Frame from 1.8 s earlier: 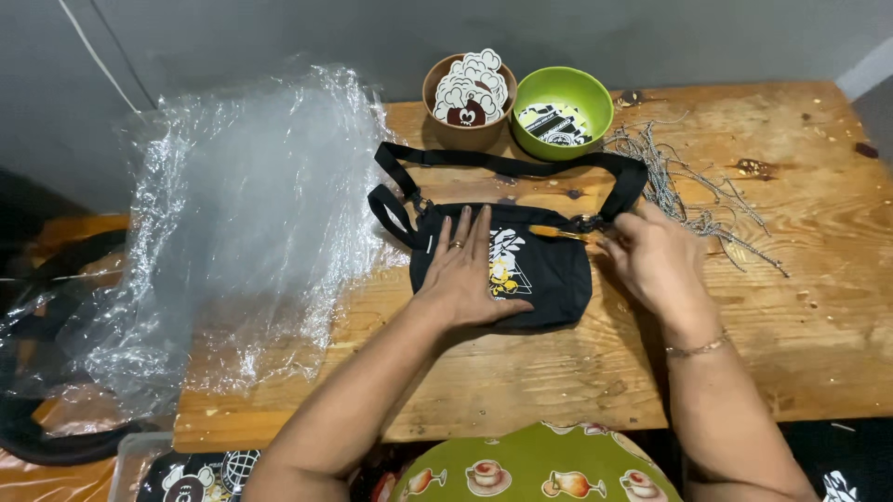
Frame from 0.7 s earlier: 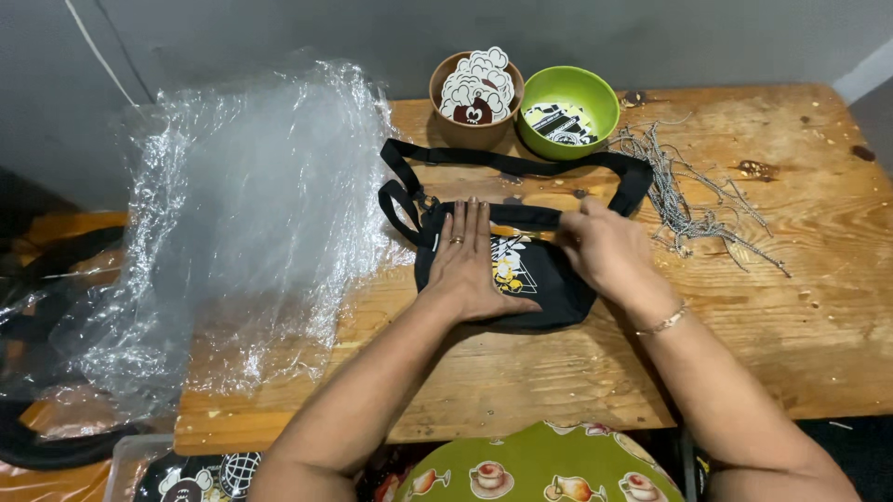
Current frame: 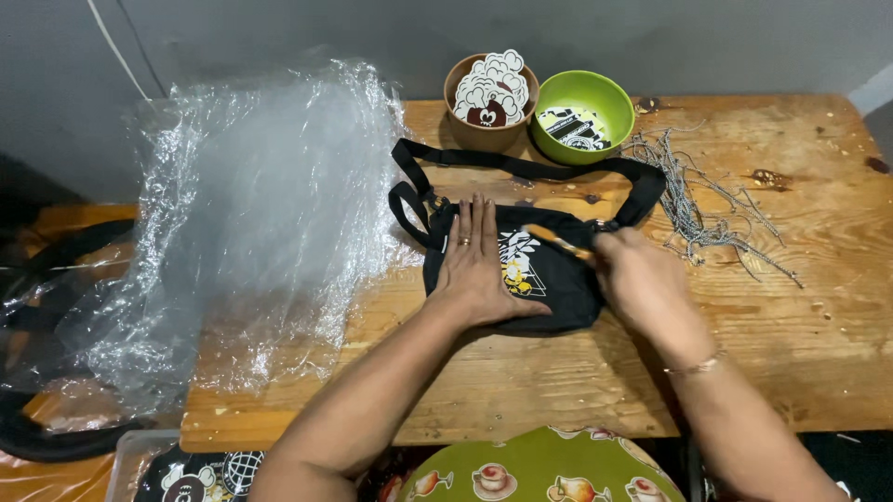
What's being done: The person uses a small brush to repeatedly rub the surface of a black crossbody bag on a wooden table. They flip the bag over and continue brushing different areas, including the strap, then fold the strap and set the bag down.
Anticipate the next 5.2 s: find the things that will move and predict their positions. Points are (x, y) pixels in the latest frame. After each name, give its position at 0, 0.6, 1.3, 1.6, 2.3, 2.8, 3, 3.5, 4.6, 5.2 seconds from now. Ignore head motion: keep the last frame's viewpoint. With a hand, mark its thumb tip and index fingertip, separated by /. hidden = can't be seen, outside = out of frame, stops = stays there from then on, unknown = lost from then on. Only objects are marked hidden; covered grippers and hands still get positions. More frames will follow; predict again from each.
orange toothbrush: (579, 252) (553, 235) (601, 232) (563, 246) (596, 240) (588, 252) (580, 277) (544, 265) (514, 301) (596, 275)
left hand: (546, 317)/(491, 203) (544, 308)/(486, 205) (549, 306)/(485, 216) (549, 307)/(485, 216) (548, 308)/(485, 213) (548, 306)/(484, 212) (545, 307)/(483, 209) (531, 258)/(472, 195) (464, 214)/(464, 183) (498, 244)/(482, 203)
right hand: (595, 271)/(596, 261) (572, 258)/(565, 253) (618, 250)/(614, 243) (577, 263)/(571, 255) (600, 255)/(605, 252) (599, 266)/(603, 262) (598, 295)/(600, 287) (557, 278)/(557, 273) (520, 304)/(521, 301) (623, 281)/(614, 272)

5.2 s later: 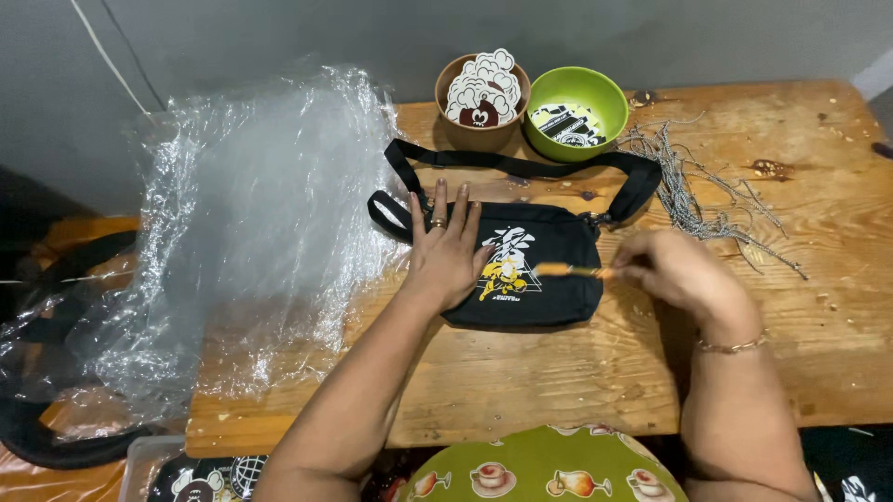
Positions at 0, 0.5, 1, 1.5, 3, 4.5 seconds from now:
orange toothbrush: (596, 272) (598, 242) (611, 216) (611, 212) (597, 253) (609, 226)
left hand: (495, 245)/(478, 204) (495, 241)/(479, 205) (495, 237)/(478, 201) (496, 239)/(479, 204) (523, 274)/(513, 225) (517, 263)/(510, 224)
right hand: (623, 277)/(614, 269) (619, 250)/(615, 250) (617, 227)/(623, 224) (625, 227)/(627, 221) (624, 259)/(620, 254) (633, 240)/(630, 229)

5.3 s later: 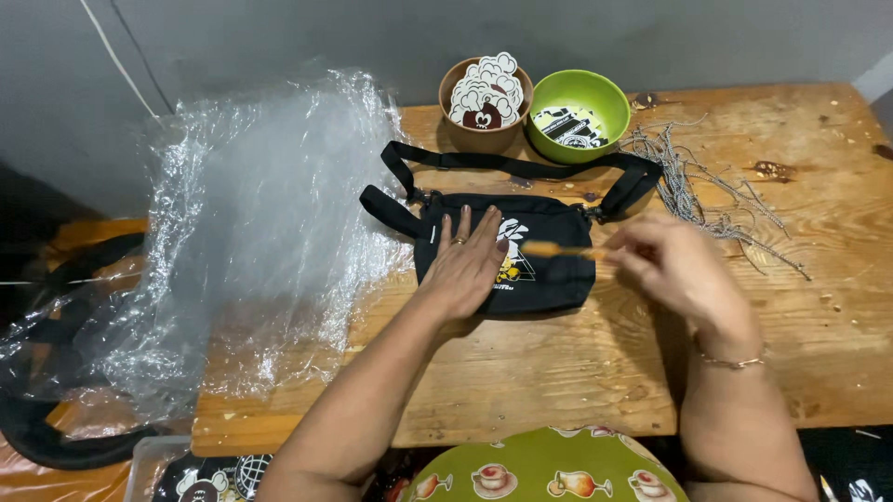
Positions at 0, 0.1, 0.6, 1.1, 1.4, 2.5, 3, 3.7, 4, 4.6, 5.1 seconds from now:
black crossbody bag with flower print: (505, 255) (506, 255) (504, 255) (505, 261) (519, 282) (513, 284) (512, 284) (512, 280) (512, 279) (508, 271) (510, 270)
orange toothbrush: (585, 252) (550, 286) (550, 261) (617, 206) (554, 227) (556, 245) (546, 252) (545, 250) (538, 317) (560, 302) (591, 252)
left hand: (510, 240)/(500, 215) (510, 239)/(502, 218) (515, 245)/(493, 208) (529, 285)/(503, 234) (542, 286)/(507, 242) (540, 287)/(479, 228) (539, 286)/(478, 229) (516, 251)/(477, 216) (516, 248)/(476, 216) (512, 243)/(480, 217) (507, 254)/(484, 215)
right hand: (613, 261)/(609, 252) (567, 284)/(565, 282) (567, 263)/(566, 257) (627, 218)/(630, 214) (568, 237)/(569, 230) (564, 256)/(567, 253) (555, 256)/(562, 256) (551, 260)/(559, 253) (552, 320)/(562, 321) (588, 304)/(583, 300) (610, 258)/(612, 254)

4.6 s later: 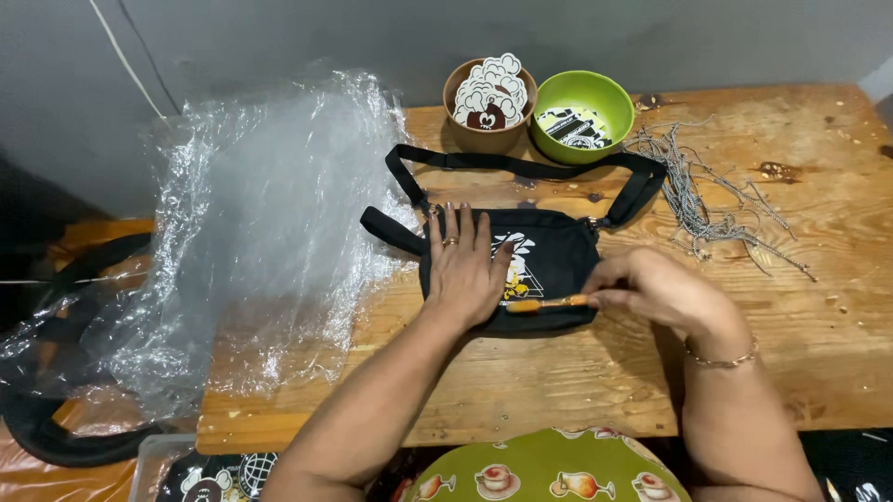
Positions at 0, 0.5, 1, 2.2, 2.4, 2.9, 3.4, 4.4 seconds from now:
black crossbody bag with flower print: (512, 271) (513, 269) (513, 286) (504, 278) (506, 281) (510, 287) stops
orange toothbrush: (564, 301) (597, 251) (595, 205) (621, 305) stops
left hand: (516, 242)/(484, 217) (511, 253)/(488, 215) (518, 277)/(491, 221) (494, 235)/(481, 227) (496, 241)/(485, 223) (499, 244)/(486, 217) (497, 247)/(487, 211) (510, 216)/(500, 184)
right hand: (592, 303)/(587, 299) (614, 258)/(615, 254) (624, 216)/(631, 213) (635, 259)/(645, 250) (600, 229)/(596, 229) (514, 169)/(514, 162) (517, 153)/(528, 150) (713, 117)/(702, 122)

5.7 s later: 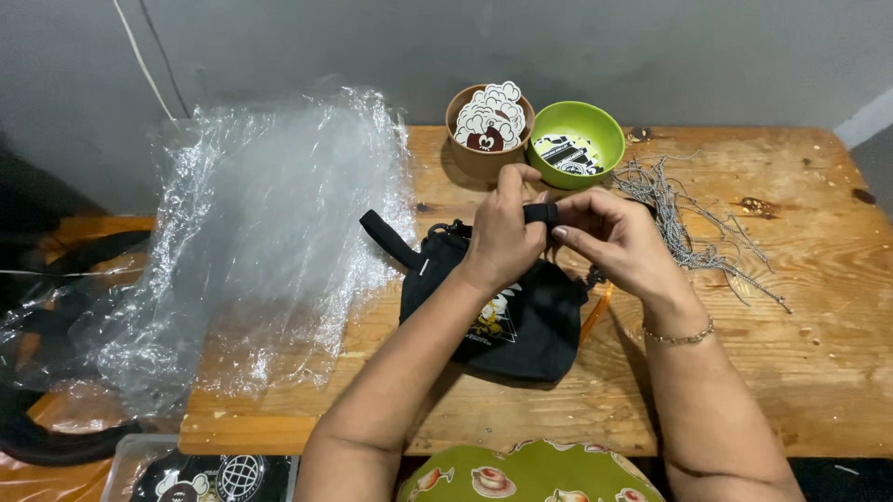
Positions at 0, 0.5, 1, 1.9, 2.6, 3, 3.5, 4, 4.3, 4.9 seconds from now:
left hand: (543, 197)/(534, 178) (547, 217)/(543, 182) (554, 226)/(559, 221) (491, 173)/(506, 168) (473, 175)/(491, 177) (528, 200)/(532, 180) (550, 221)/(553, 204) (529, 206)/(530, 201) (528, 205)/(529, 200) (568, 216)/(538, 210)
right hand: (549, 236)/(546, 215) (585, 203)/(590, 187) (570, 200)/(569, 195) (577, 229)/(579, 211) (661, 200)/(636, 172) (589, 205)/(583, 184) (587, 191)/(576, 174) (577, 254)/(556, 237) (599, 237)/(578, 233) (563, 228)/(560, 217)

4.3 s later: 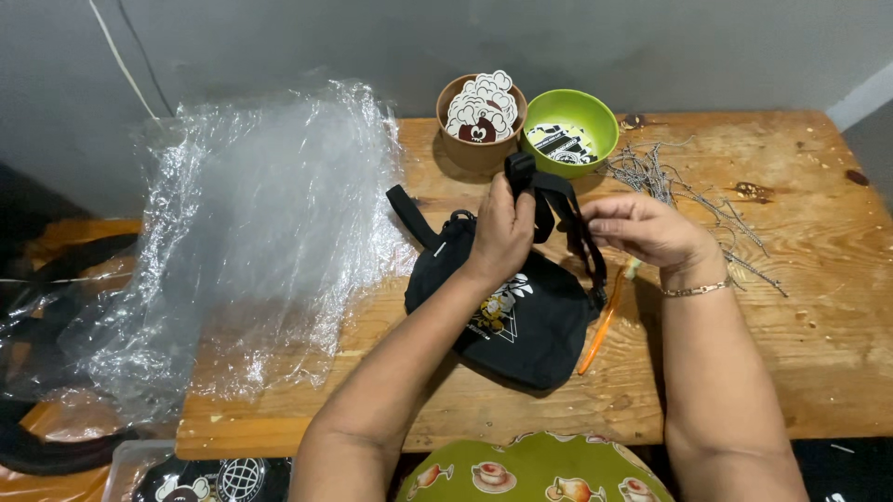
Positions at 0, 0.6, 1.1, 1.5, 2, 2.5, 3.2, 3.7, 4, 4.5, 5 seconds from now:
black crossbody bag with flower print: (498, 305) (503, 298) (503, 296) (504, 298) (506, 288) (516, 303) (531, 335) (522, 322) (520, 325) (517, 319) (520, 330)
left hand: (525, 196)/(526, 192) (566, 206)/(535, 201) (551, 208)/(527, 178) (569, 232)/(517, 180) (532, 273)/(524, 244) (534, 252)/(535, 238) (551, 275)/(549, 246) (541, 264)/(519, 248) (537, 264)/(518, 249) (529, 255)/(507, 239) (523, 248)/(511, 242)
right hand: (597, 227)/(576, 224) (561, 218)/(557, 208) (533, 217)/(531, 176) (542, 214)/(534, 181) (546, 202)/(549, 182) (538, 206)/(538, 193) (547, 267)/(538, 272) (534, 258)/(524, 232) (546, 238)/(542, 248) (532, 269)/(520, 255) (525, 279)/(524, 273)

